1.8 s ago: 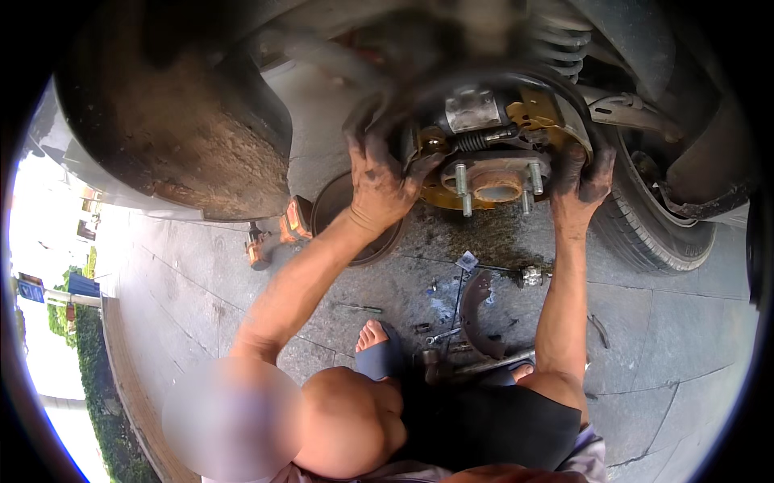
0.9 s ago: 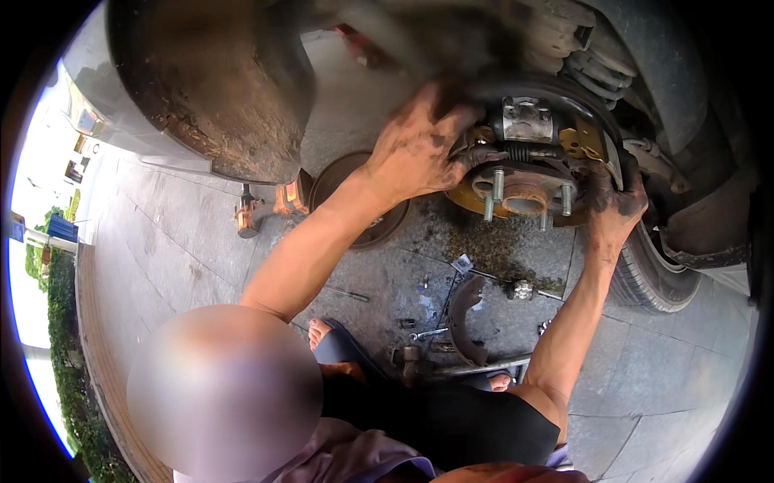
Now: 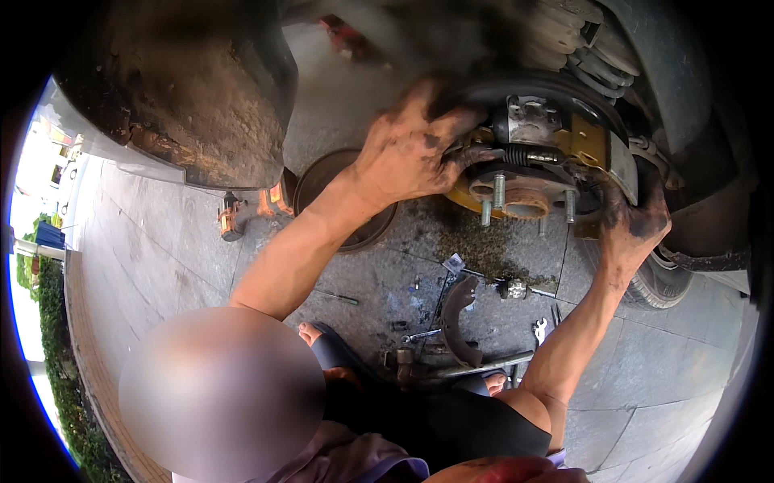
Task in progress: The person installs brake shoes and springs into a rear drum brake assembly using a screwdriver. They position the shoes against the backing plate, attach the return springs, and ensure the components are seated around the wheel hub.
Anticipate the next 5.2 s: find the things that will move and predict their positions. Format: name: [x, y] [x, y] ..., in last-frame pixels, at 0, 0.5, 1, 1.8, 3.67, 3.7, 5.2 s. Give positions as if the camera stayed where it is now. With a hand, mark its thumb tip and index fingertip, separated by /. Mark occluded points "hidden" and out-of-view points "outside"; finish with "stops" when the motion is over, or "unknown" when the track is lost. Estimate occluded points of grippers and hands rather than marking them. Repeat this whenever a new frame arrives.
gold brake shoe with perforated web: [608, 157] [603, 154] [592, 147] [606, 153] [597, 166] [596, 167] [585, 167]
left hand: [456, 154]/[464, 120] [459, 148]/[467, 120] [470, 151]/[468, 131] [454, 149]/[438, 120] [490, 155]/[566, 130] [491, 156]/[566, 131] [511, 146]/[552, 127]
right hand: [596, 164]/[631, 159] [597, 166]/[634, 153] [583, 159]/[629, 158] [599, 160]/[630, 164] [591, 178]/[612, 176] [591, 179]/[613, 176] [583, 176]/[610, 175]

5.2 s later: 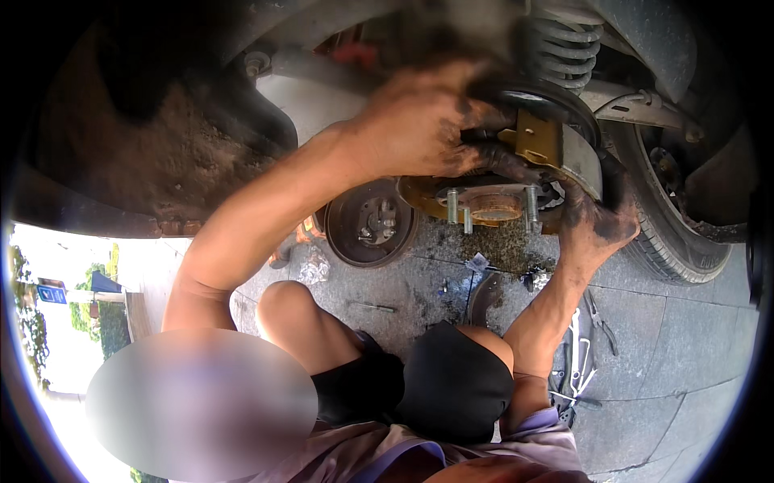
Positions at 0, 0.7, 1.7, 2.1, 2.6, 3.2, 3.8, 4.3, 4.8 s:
gold brake shoe with perforated web: [561, 150] [559, 140] [563, 137] [571, 143] [535, 144] [542, 146] [540, 154] [539, 137] [546, 134]
gold brake shoe with gray lining: hidden hidden hidden [443, 167] [430, 150] hidden hidden hidden [430, 171]
left hand: [470, 152]/[506, 120] [467, 142]/[501, 112] [442, 126]/[472, 111] [504, 124]/[513, 95] [465, 105]/[472, 81] [458, 133]/[496, 106] [458, 141]/[511, 113] [465, 125]/[499, 102] [480, 149]/[503, 115]
right hand: [558, 162]/[595, 152] [555, 149]/[591, 135] [555, 143]/[593, 134] [566, 164]/[592, 151] [545, 181]/[546, 171] [549, 175]/[569, 157] [563, 177]/[564, 168] [554, 165]/[559, 157] [557, 161]/[562, 154]

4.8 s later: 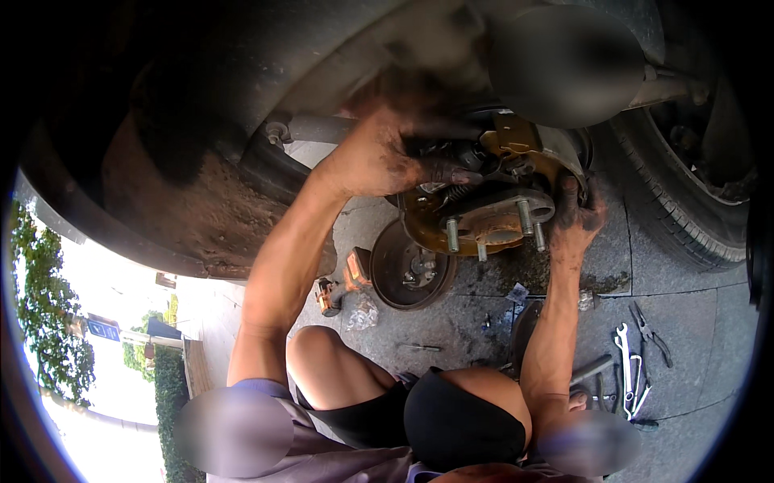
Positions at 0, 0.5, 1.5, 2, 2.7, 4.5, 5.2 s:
gold brake shoe with perforated web: [544, 147] [546, 146] [512, 148] [476, 175] [525, 161] hidden [452, 182]
gold brake shoe with gray lining: [421, 208] hidden hidden [428, 197] [447, 189] hidden hidden
left hand: [463, 178]/[477, 140] [473, 175]/[486, 130] [471, 164]/[474, 129] [441, 220]/[386, 175] [468, 187]/[402, 171] [420, 167]/[396, 152] [412, 167]/[383, 158]
right hand: [559, 172]/[567, 163] [558, 176]/[568, 162] [571, 171]/[571, 161] [593, 166]/[593, 158] [602, 170]/[631, 161] [527, 308]/[540, 295] [654, 428]/[660, 429]

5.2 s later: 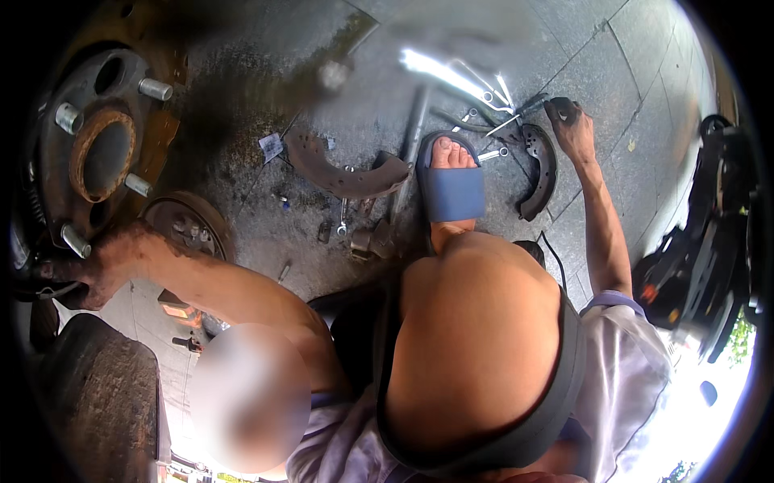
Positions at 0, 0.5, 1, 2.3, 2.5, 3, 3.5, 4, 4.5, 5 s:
gold brake shoe with gray lining: hidden hidden [80, 219] [77, 207] [76, 209] [76, 210] [72, 208] [74, 208] [73, 211] [67, 242]
screwdriver with thick teal-black handle: [526, 110] [514, 94] outside hidden hidden hidden hidden hidden hidden outside
left hand: [59, 220]/[47, 249] [72, 219]/[49, 264] [77, 200]/[60, 245] [76, 194]/[63, 237] [78, 193]/[62, 240] [74, 197]/[63, 240] [73, 188]/[59, 242] [73, 194]/[58, 242] [71, 194]/[60, 235] [63, 231]/[58, 255]
right hand: [548, 101]/[554, 98] [543, 107]/[529, 85] outside unknown

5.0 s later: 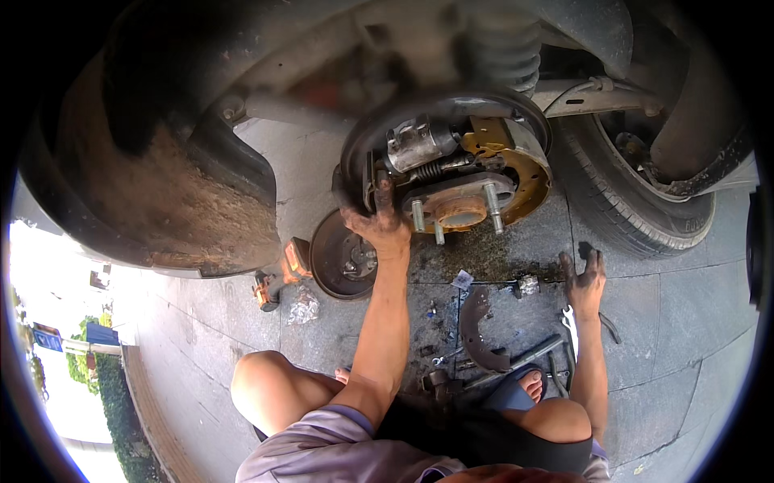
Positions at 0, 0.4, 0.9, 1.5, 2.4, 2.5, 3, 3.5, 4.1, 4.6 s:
gold brake shoe with perforated web: [518, 155] [517, 143] [513, 141] [511, 138] hidden hidden hidden hidden [434, 88] [417, 79]
gold brake shoe with gray lining: [374, 179] [373, 179] [373, 180] [371, 179] [362, 188] [358, 183] [368, 187] [346, 172] hidden hidden
screwdriver with thick teal-black handle: [584, 251] [578, 305] stops
left hand: [389, 180]/[351, 163] [381, 179]/[348, 164] [379, 179]/[346, 166] [381, 180]/[347, 165] [406, 189]/[356, 164] [404, 182]/[357, 160] [404, 188]/[348, 166] [357, 164]/[340, 151] [359, 172]/[340, 148] [357, 164]/[312, 123]
right hand: [565, 258]/[583, 247] [523, 172]/[548, 158] [529, 164]/[552, 145] [533, 163]/[549, 143] [530, 154]/[547, 134] [530, 153]/[552, 132] [533, 157]/[552, 139] [525, 180]/[565, 170] [424, 229]/[443, 206] [412, 233]/[417, 221]

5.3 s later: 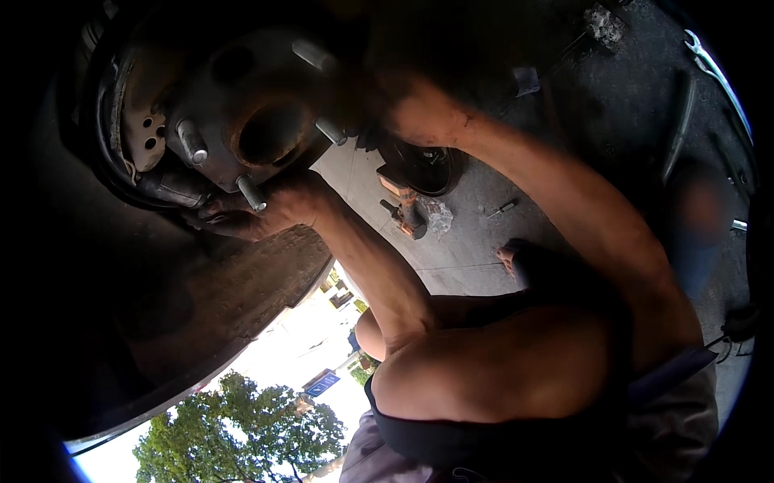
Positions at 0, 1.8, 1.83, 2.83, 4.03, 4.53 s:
gold brake shoe with perforated web: [145, 115] hidden hidden hidden hidden outside
left hand: [224, 193]/[191, 211] [314, 137]/[317, 131] [333, 132]/[334, 128] [429, 158]/[430, 148] [447, 165]/[442, 150] [487, 188]/[480, 165]
right hand: [353, 93]/[359, 114] [481, 104]/[487, 88] [481, 114]/[489, 98] [611, 183]/[618, 162] [604, 181]/[610, 154] [491, 156]/[487, 146]

